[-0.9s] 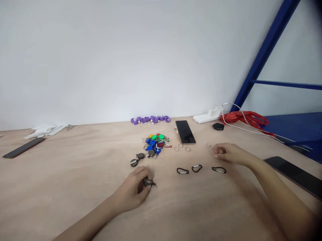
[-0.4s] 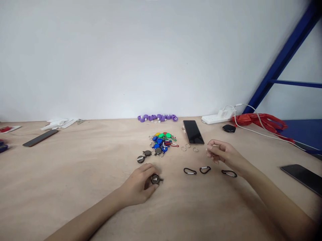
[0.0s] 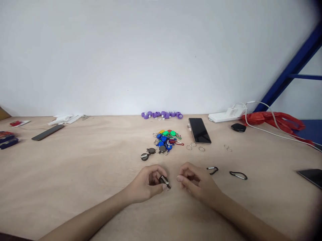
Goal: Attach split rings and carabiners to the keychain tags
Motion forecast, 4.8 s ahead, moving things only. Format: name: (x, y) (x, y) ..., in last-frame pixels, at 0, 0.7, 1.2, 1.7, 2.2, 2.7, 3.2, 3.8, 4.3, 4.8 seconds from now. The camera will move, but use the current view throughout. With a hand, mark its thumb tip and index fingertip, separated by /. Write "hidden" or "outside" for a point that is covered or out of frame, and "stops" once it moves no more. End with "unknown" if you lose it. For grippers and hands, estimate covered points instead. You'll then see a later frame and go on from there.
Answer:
black round retractable keychain tag: (164, 180) (169, 193) (169, 193) (162, 191) (161, 192) (161, 191) (161, 191) (157, 174) (158, 172) (160, 173)
large silver split ring: (202, 149) (202, 149) (202, 149) (202, 149) (203, 150) (182, 169) (177, 170) (168, 178) (168, 184) (166, 181)
small silver split ring: (177, 177) (174, 181) (172, 184) hidden hidden hidden hidden hidden hidden hidden
left hand: (169, 187)/(168, 179) (173, 187)/(177, 189) (174, 196)/(181, 180) (172, 183)/(168, 193) (170, 183)/(167, 195) (169, 179)/(168, 192) (169, 180)/(168, 192) (158, 164)/(158, 180) (159, 162)/(160, 177) (163, 164)/(163, 178)
right hand: (177, 175)/(181, 178) (173, 189)/(175, 198) (174, 183)/(178, 192) (197, 150)/(199, 154) (204, 152)/(203, 154) (185, 168)/(186, 173) (184, 174)/(180, 173) (174, 181)/(172, 184) (169, 183)/(168, 184) (169, 178)/(171, 186)

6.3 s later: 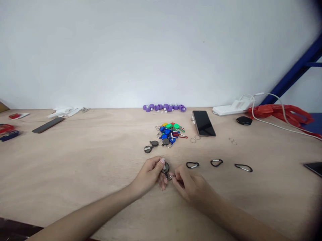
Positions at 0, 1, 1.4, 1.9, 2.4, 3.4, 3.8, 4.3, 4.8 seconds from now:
black round retractable keychain tag: (166, 167) (166, 168) (167, 170) (168, 176) (165, 171) (165, 170) (168, 171) (165, 167) (164, 168)
large silver split ring: (171, 176) (170, 179) (168, 186) (176, 189) (172, 180) (173, 183) stops
left hand: (169, 157)/(166, 172) (168, 159)/(165, 171) (169, 159)/(165, 173) (172, 162)/(168, 175) (168, 160)/(165, 168) (168, 159)/(165, 167) (169, 161)/(168, 167) (166, 158)/(165, 165) (166, 156)/(164, 165)
right hand: (176, 174)/(175, 184) (176, 174)/(175, 186) (174, 180)/(172, 187) (173, 180)/(173, 188) (177, 178)/(176, 185) (176, 183)/(177, 190) (177, 184)/(173, 185) (178, 184)/(178, 188) (179, 182)/(184, 194)

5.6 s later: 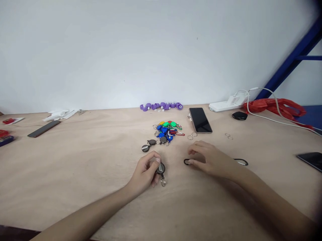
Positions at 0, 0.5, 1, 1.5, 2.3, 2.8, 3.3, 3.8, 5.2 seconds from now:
black round retractable keychain tag: (160, 169) (162, 171) (164, 179) (164, 180) (165, 181) (164, 179) (164, 149) (165, 131) (165, 131)
black round retractable keychain tag: (152, 142) (152, 142) (152, 142) (152, 142) (152, 142) (152, 142) (152, 142) (152, 144) (169, 168)
black carabiner: (190, 162) (184, 164) (172, 168) (171, 169) (172, 170) (175, 168) hidden hidden hidden
large silver split ring: (164, 183) (165, 184) (160, 192) (160, 193) (163, 194) (162, 192) hidden hidden hidden
left hand: (163, 157)/(160, 163) (166, 159)/(163, 168) (173, 167)/(166, 178) (172, 167)/(165, 179) (173, 168)/(166, 180) (172, 167)/(165, 176) (148, 145)/(145, 139) (152, 150)/(153, 143) (174, 167)/(174, 165)
right hand: (189, 159)/(190, 158) (185, 164)/(189, 167) (174, 170)/(175, 177) (172, 173)/(174, 177) (173, 172)/(177, 180) (177, 169)/(182, 176) (169, 124)/(174, 131) (190, 136)/(188, 135) (230, 139)/(232, 140)

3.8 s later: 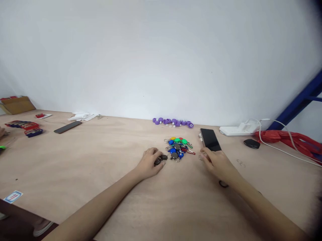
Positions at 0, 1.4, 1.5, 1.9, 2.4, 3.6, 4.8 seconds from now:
black round retractable keychain tag: (164, 157) (182, 184) (183, 184) (185, 184) (184, 184) (186, 184) (190, 190)
small silver split ring: (238, 161) (238, 161) (238, 161) (241, 163) (231, 156) (191, 187) (191, 192)
left hand: (164, 163)/(165, 156) (188, 184)/(187, 182) (187, 187)/(188, 182) (189, 194)/(190, 181) (192, 194)/(190, 182) (195, 194)/(192, 187) (202, 200)/(199, 200)
right hand: (202, 155)/(199, 155) (243, 166)/(245, 167) (243, 167)/(244, 167) (242, 166)/(242, 167) (232, 158)/(231, 154) (196, 186)/(198, 188) (190, 195)/(197, 199)

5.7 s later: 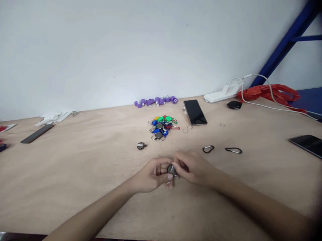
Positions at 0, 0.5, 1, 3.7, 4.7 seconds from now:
black round retractable keychain tag: (172, 169) (168, 177) (167, 177) (163, 174) hidden
black carabiner: (208, 149) (208, 149) hidden hidden (170, 183)
left hand: (180, 175)/(181, 175) (178, 170)/(178, 179) (175, 168)/(176, 175) (169, 167)/(171, 158) (157, 179)/(172, 152)
right hand: (175, 164)/(183, 169) (176, 165)/(179, 168) (192, 152)/(197, 157) unknown

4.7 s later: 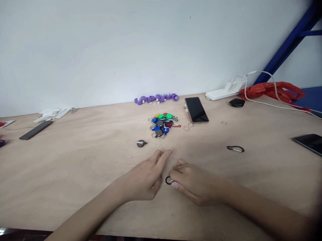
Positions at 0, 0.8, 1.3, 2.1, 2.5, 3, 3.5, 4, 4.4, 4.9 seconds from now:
left hand: (157, 176)/(172, 150) (163, 184)/(171, 163) (164, 171)/(169, 168) (156, 179)/(165, 172) (163, 181)/(168, 180) (169, 175)/(168, 179) (173, 176)/(168, 179) (173, 172)/(165, 173) (174, 172)/(166, 174) (173, 173)/(166, 176)
right hand: (173, 184)/(175, 188) (175, 189)/(178, 196) (175, 185)/(180, 190) (174, 189)/(178, 192) (173, 191)/(175, 192) (175, 191)/(177, 194) (174, 188)/(174, 191) (172, 182)/(174, 186) (170, 184)/(177, 182) (170, 182)/(173, 184)

